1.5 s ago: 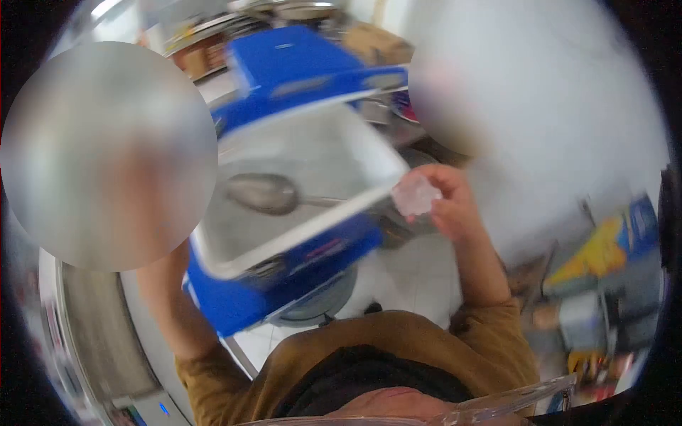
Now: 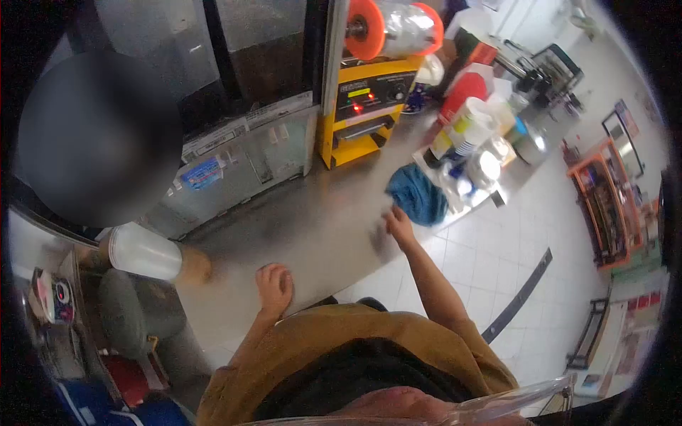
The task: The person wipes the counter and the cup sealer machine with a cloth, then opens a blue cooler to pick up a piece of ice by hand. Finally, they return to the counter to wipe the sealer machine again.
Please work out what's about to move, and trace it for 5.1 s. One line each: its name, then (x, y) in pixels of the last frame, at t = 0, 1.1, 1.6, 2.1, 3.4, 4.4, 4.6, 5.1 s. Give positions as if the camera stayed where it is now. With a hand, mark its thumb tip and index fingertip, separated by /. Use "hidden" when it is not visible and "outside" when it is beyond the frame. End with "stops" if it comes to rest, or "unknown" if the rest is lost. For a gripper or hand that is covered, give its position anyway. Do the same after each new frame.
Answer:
left hand: (286, 279)/(284, 272) (219, 314)/(207, 332) stops
right hand: (384, 213)/(384, 210) (353, 136)/(354, 126) (356, 133)/(353, 123) (351, 142)/(352, 128) (355, 141)/(347, 129) (354, 141)/(351, 132) stops

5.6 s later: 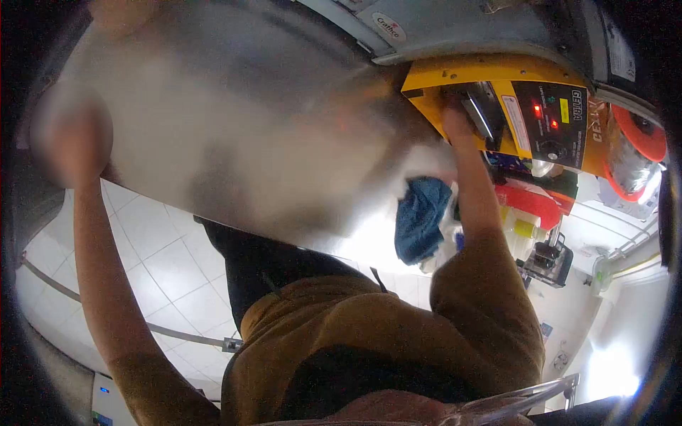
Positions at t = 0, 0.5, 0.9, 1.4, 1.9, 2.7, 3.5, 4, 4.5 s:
right hand: (443, 106)/(446, 98) (439, 106)/(444, 94) (440, 106)/(442, 95) (441, 111)/(452, 96) (440, 110)/(445, 110) (450, 108)/(458, 99) (440, 90)/(446, 83) (432, 96)/(437, 88) (440, 100)/(446, 93)

